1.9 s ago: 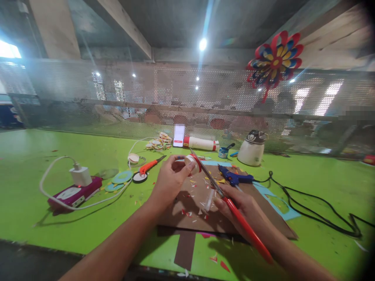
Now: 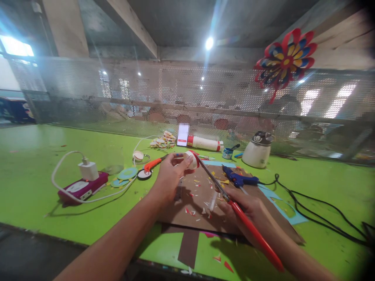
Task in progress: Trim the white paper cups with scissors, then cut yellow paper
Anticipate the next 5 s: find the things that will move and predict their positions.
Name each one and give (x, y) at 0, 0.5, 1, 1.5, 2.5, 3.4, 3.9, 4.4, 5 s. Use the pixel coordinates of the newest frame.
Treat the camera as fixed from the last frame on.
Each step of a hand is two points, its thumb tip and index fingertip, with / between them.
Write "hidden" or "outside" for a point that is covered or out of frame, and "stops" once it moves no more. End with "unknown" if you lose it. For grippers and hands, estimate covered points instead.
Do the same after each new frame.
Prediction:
right hand: (221, 202)/(221, 210) (220, 202)/(216, 205) (221, 203)/(216, 205) (220, 202)/(215, 200) (220, 204)/(217, 208) (219, 205)/(219, 209) (220, 205)/(218, 205) (219, 206)/(217, 205) (219, 208)/(218, 201)

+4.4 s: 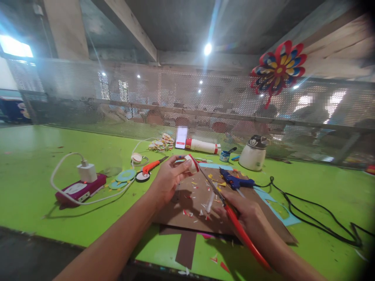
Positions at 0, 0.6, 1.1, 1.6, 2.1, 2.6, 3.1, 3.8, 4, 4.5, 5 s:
white paper cup with red rim: (191, 164) (191, 164) (191, 164) (192, 164) (191, 164) (189, 164) (183, 159) (188, 161) (187, 160) (185, 159) (185, 158)
left hand: (193, 161)/(188, 159) (192, 161)/(188, 157) (192, 161)/(188, 158) (190, 158)/(190, 160) (194, 161)/(189, 158) (193, 162)/(188, 159) (183, 155)/(183, 156) (192, 162)/(189, 156) (191, 161)/(188, 156) stops
right hand: (216, 207)/(214, 207) (216, 209)/(214, 203) (217, 208)/(213, 197) (220, 204)/(216, 211) (219, 205)/(215, 209) (221, 205)/(218, 215) (221, 208)/(218, 213) (221, 212)/(218, 195) stops

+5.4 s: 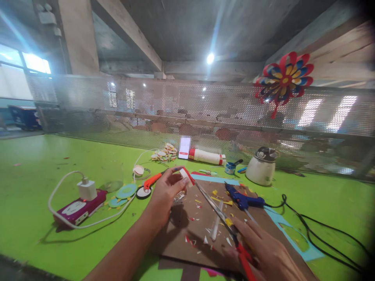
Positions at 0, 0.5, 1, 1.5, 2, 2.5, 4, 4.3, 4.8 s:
white paper cup with red rim: (186, 176) (188, 178) (193, 184) stops
left hand: (189, 179)/(185, 169) (193, 182)/(189, 170) (199, 190)/(195, 173) (202, 191)/(198, 176) (202, 193)/(199, 177) (202, 193)/(199, 178) (206, 195)/(199, 179) (202, 190)/(200, 178) (203, 190)/(198, 177)
right hand: (231, 246)/(225, 221) (231, 246)/(226, 222) (232, 245)/(227, 220) (232, 246)/(226, 220) (236, 245)/(231, 219) stops

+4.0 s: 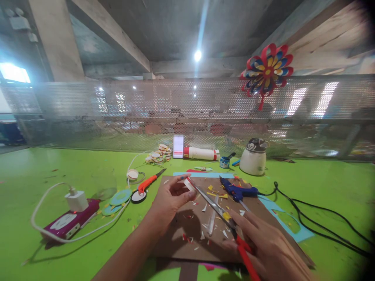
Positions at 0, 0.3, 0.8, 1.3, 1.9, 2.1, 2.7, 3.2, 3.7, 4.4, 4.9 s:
left hand: (198, 191)/(192, 177) (193, 188)/(192, 176) (194, 187)/(190, 174) (192, 185)/(190, 174) (192, 186)/(191, 174) (193, 186)/(191, 175) (192, 187)/(191, 175) (192, 187)/(191, 176) (193, 187)/(191, 175) (189, 184)/(190, 174) (190, 185)/(189, 175)
right hand: (230, 240)/(226, 213) (230, 234)/(224, 208) (229, 238)/(225, 210) (230, 242)/(225, 214) (230, 240)/(223, 217) (231, 241)/(224, 217) (230, 243)/(224, 227) (229, 244)/(224, 233) (230, 246)/(223, 225) stops

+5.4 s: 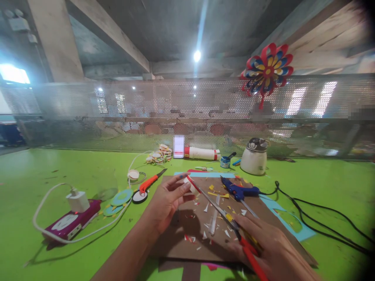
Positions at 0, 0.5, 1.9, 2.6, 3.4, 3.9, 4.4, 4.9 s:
right hand: (232, 242)/(226, 220) (231, 245)/(225, 226) (229, 241)/(222, 224) (232, 240)/(227, 229) (230, 243)/(225, 228) (232, 246)/(226, 227) (230, 245)/(227, 235) (230, 243)/(224, 225)

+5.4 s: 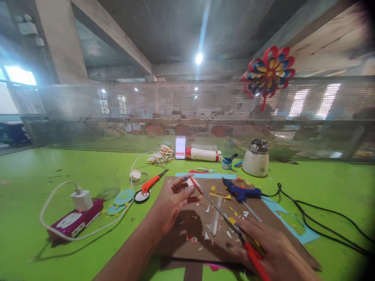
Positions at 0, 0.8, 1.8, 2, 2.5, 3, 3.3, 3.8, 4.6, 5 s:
right hand: (231, 243)/(227, 229) (232, 246)/(229, 234) (231, 246)/(227, 231) (231, 245)/(226, 229) (230, 244)/(226, 227) (230, 245)/(226, 229) (230, 245)/(227, 235) (230, 247)/(225, 232) (230, 247)/(228, 238) (229, 245)/(226, 239)

